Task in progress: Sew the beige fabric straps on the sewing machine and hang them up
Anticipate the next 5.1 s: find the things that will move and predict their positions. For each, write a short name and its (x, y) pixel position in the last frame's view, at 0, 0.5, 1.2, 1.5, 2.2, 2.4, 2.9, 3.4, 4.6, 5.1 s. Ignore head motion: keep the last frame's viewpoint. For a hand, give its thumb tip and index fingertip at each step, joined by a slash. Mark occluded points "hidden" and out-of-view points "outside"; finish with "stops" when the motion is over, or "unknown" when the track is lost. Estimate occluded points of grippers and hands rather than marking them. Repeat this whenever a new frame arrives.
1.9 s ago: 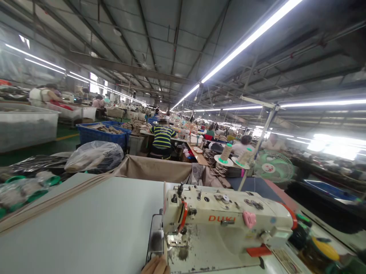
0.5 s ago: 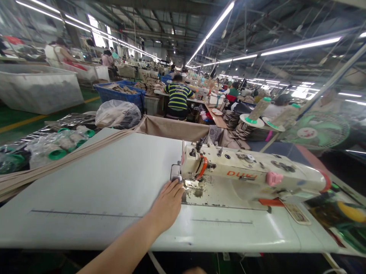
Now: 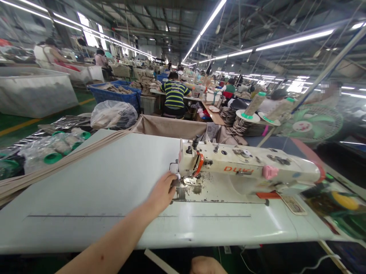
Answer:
beige fabric strap: hidden hidden (179, 149) (178, 149) (169, 150) (159, 154) (144, 161) (135, 164) hidden hidden
beige fabric strap: hidden (183, 216) (184, 197) (184, 197) (185, 195) (183, 190) (181, 185) (181, 185) hidden (181, 178)
thread snips: hidden (194, 233) (191, 214) (191, 214) (195, 211) (178, 202) (161, 197) (160, 195) hidden hidden
left hand: (173, 186)/(178, 179) (179, 169)/(182, 160) (179, 168)/(183, 161) (179, 167)/(183, 161) (171, 162)/(170, 166) (163, 169)/(161, 171) (147, 191)/(146, 191) (129, 203)/(130, 203) unknown

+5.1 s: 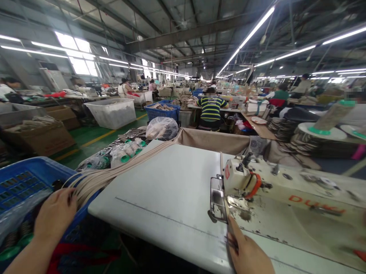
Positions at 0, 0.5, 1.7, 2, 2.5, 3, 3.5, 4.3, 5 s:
beige fabric strap: (225, 198) (226, 204) (234, 235) (234, 223) (231, 216) (230, 211) (226, 201) (225, 195) (220, 168)
right hand: (235, 239)/(230, 217) (235, 241)/(231, 218) (268, 248)/(256, 230) (268, 257)/(254, 229) unknown

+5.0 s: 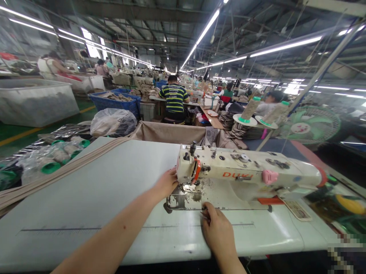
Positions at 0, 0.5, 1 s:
beige fabric strap: (176, 158) (168, 157) (161, 162)
left hand: (179, 180)/(184, 179) (179, 182)/(182, 179) (175, 190)/(176, 192)

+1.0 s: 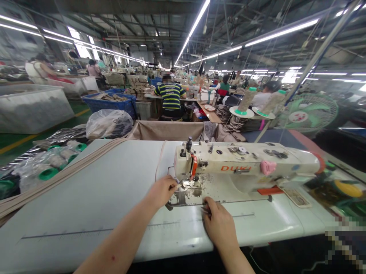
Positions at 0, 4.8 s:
right hand: (210, 212)/(204, 200) outside

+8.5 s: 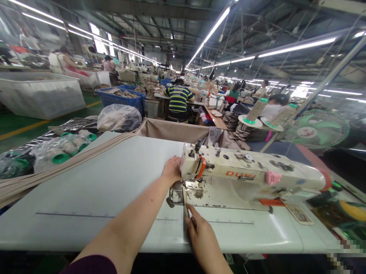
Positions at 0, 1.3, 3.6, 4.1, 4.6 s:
beige fabric strap: (185, 200) (185, 196) (184, 182) (184, 183) (185, 192)
thread snips: (193, 220) (191, 211) (186, 216) (187, 218) (185, 219)
left hand: (184, 171)/(183, 160) (172, 166)/(171, 171) unknown
right hand: (189, 217)/(186, 204) (187, 210)/(184, 204) (187, 213)/(186, 197) stops

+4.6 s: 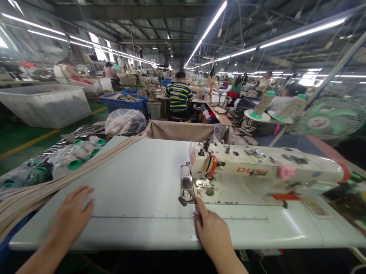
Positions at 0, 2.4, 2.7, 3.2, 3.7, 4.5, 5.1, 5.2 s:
beige fabric strap: (196, 190) (195, 194) (194, 186) (193, 180) (191, 173) (179, 154) (177, 158) (174, 158)
thread snips: (198, 217) outside (235, 220) (229, 219) stops
left hand: (106, 195)/(107, 187) (198, 216)/(195, 195) (197, 209)/(196, 191) (196, 200)/(196, 186) (195, 198)/(196, 185) (192, 174)/(195, 171) (188, 182)/(189, 183) (188, 183)/(189, 185)
right hand: (202, 215)/(198, 197) (263, 245)/(255, 257) (228, 214)/(223, 216) (227, 215)/(222, 210) stops

